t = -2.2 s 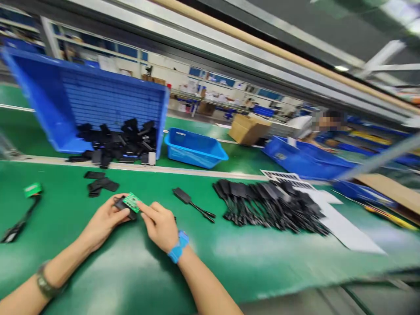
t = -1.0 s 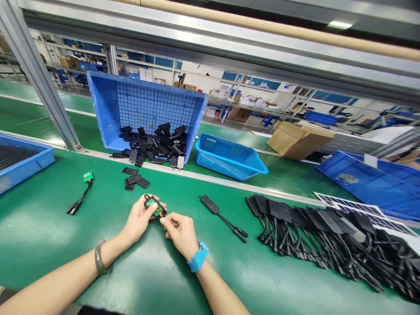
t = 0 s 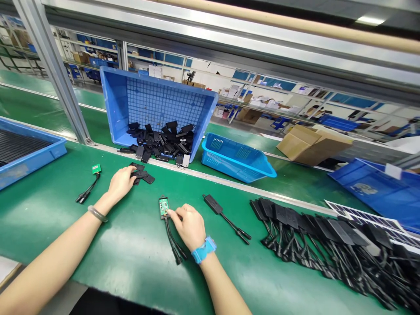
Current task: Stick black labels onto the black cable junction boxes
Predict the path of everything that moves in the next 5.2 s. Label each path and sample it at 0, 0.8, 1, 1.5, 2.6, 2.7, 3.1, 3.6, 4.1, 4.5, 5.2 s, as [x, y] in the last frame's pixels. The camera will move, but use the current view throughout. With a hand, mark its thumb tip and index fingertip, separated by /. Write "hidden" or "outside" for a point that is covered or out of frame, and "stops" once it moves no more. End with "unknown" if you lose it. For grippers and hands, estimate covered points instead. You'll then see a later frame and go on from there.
green circuit board with black cable: [164, 209] [169, 211] [169, 212] [173, 221] [213, 211] stops
green circuit board with black cable: [96, 170] [96, 170] [96, 170] [96, 170] [96, 170] [113, 175] [174, 194] [176, 196] [167, 203] [165, 204] [161, 205]
flat black plastic lid: [136, 178] [177, 207] [173, 208] [173, 210] [210, 206] stops
left hand: [138, 175]/[139, 170] [169, 228]/[175, 191] [169, 228]/[173, 188] [170, 228]/[170, 185] [130, 181]/[132, 170] unknown
right hand: [171, 209]/[174, 220] [179, 200]/[179, 197] [176, 203]/[177, 201] [175, 203]/[172, 207] unknown

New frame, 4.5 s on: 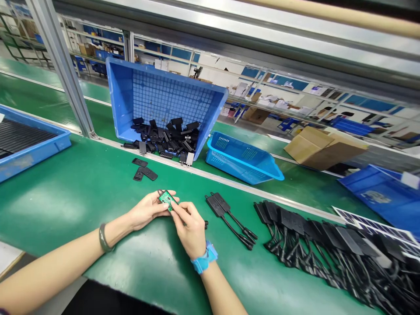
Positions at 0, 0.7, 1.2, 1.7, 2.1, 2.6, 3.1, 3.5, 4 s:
green circuit board with black cable: [167, 201] [163, 202] [164, 196] [167, 201] [167, 197] [165, 201] [161, 214] [164, 212] [178, 207]
flat black plastic lid: [139, 173] [139, 173] [139, 173] [132, 169] [175, 198] [178, 202] [174, 203] [174, 203] [182, 197]
flat black plastic lid: [150, 174] [150, 174] [150, 174] [143, 170] [188, 192] stops
left hand: [171, 203]/[174, 194] [168, 196]/[165, 192] [167, 192]/[166, 182] [135, 172]/[131, 164] [172, 209]/[172, 191] [167, 209]/[169, 194] [175, 221]/[177, 207] [175, 216]/[177, 207] [185, 230]/[190, 202]
right hand: [174, 210]/[168, 202] [168, 213]/[169, 221] [170, 207]/[172, 219] [180, 203]/[174, 203] [180, 202]/[178, 191] [183, 198]/[186, 196] [179, 201]/[184, 198] [183, 198]/[180, 197] [181, 205]/[189, 189]

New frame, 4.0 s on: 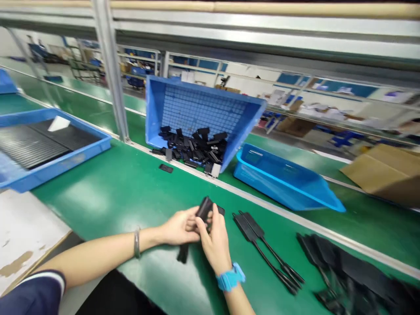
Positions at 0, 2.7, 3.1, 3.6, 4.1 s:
flat black plastic lid: [220, 211] [205, 201] [203, 197] hidden hidden
large blue bin of black case parts: [200, 125] [200, 125] [200, 125] [200, 125] [187, 125]
right hand: [202, 218]/[211, 203] [206, 207]/[201, 199] [203, 188]/[196, 187] [229, 176]/[242, 173] [228, 151]/[232, 151]

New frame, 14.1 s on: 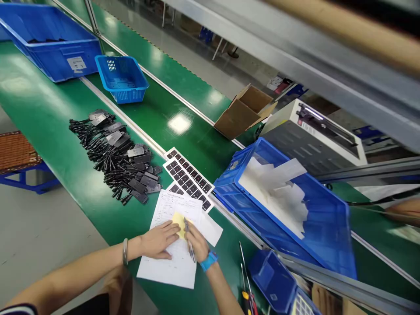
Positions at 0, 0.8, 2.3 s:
ballpoint pen: [190, 241] [199, 230] [200, 232]
white printed paper form: [172, 239] [181, 240] [181, 240]
left hand: [171, 261]/[179, 237] [189, 261]/[189, 238] [188, 258]/[189, 239]
right hand: [189, 227]/[189, 229] [188, 220]/[187, 220] [188, 222]/[190, 228]

